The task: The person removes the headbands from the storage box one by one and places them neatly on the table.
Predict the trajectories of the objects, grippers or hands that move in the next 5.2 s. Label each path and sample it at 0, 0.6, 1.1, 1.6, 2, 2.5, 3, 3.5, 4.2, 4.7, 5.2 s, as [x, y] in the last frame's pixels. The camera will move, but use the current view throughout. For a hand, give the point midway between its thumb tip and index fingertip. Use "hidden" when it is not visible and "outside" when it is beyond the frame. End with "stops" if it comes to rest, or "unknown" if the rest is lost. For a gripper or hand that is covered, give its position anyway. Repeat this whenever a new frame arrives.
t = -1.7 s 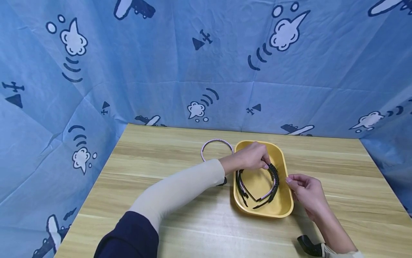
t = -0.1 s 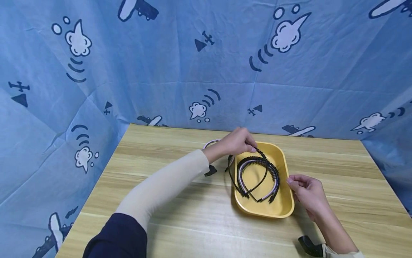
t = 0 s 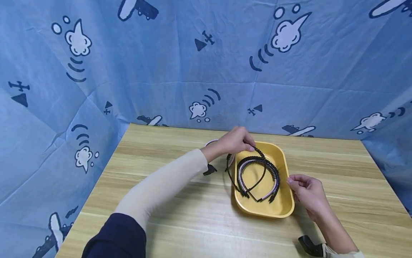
small black ridged headband: [246, 166] [237, 160] [224, 155] [213, 153] [205, 151] [198, 150] [192, 149] [188, 150] stops
left hand: [262, 148] [251, 141] [238, 137] [227, 136] [219, 134] [211, 133] [205, 133] [200, 134] [199, 136] stops

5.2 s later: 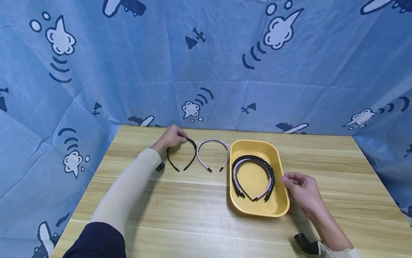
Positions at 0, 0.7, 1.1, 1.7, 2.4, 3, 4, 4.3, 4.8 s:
left hand: [194, 138] [194, 138] [194, 138] [194, 136] [202, 134] [208, 134] [221, 134] [228, 134] [238, 135]

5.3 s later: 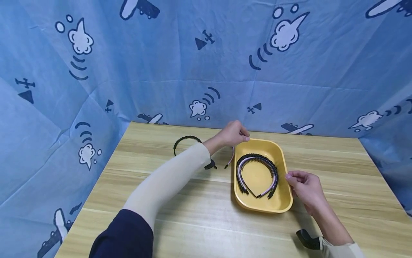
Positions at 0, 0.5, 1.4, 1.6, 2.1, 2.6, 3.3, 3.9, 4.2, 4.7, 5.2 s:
left hand: [256, 138] [269, 142] [280, 147] [283, 148] [284, 147] [282, 151] [279, 155] [273, 156] stops

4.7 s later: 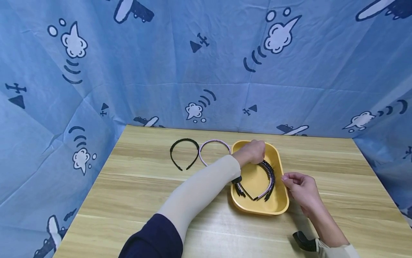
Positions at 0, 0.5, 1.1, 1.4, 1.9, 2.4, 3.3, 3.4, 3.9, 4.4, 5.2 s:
large black braided headband: [254, 176] [255, 176] [256, 175] [256, 173] [257, 169] [255, 166] [238, 158] [236, 157] [223, 153] [213, 151] [200, 150]
left hand: [267, 157] [267, 156] [270, 157] [270, 155] [272, 149] [270, 146] [254, 138] [251, 137] [239, 135] [227, 133] [214, 132]

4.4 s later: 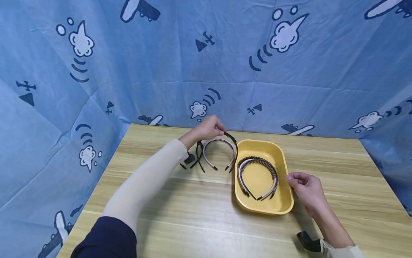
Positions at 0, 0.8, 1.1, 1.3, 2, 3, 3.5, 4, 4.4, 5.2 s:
large black braided headband: [217, 150] [204, 149] [199, 149] [195, 149] [188, 149] [173, 149] [167, 149] [161, 149] [158, 149] [157, 150]
left hand: [232, 132] [218, 132] [214, 133] [209, 134] [202, 133] [186, 134] [179, 134] [173, 133] [170, 133] [170, 135]

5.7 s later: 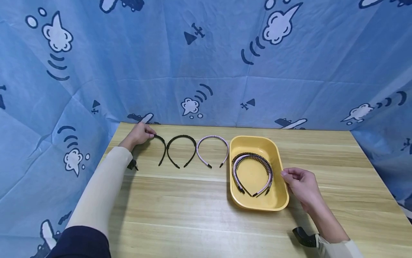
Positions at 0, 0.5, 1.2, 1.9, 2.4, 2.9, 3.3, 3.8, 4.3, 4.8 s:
left hand: [162, 134] [163, 134] [163, 135] [162, 133] [168, 131] [178, 128] [185, 127] [194, 127] [204, 126] [218, 128]

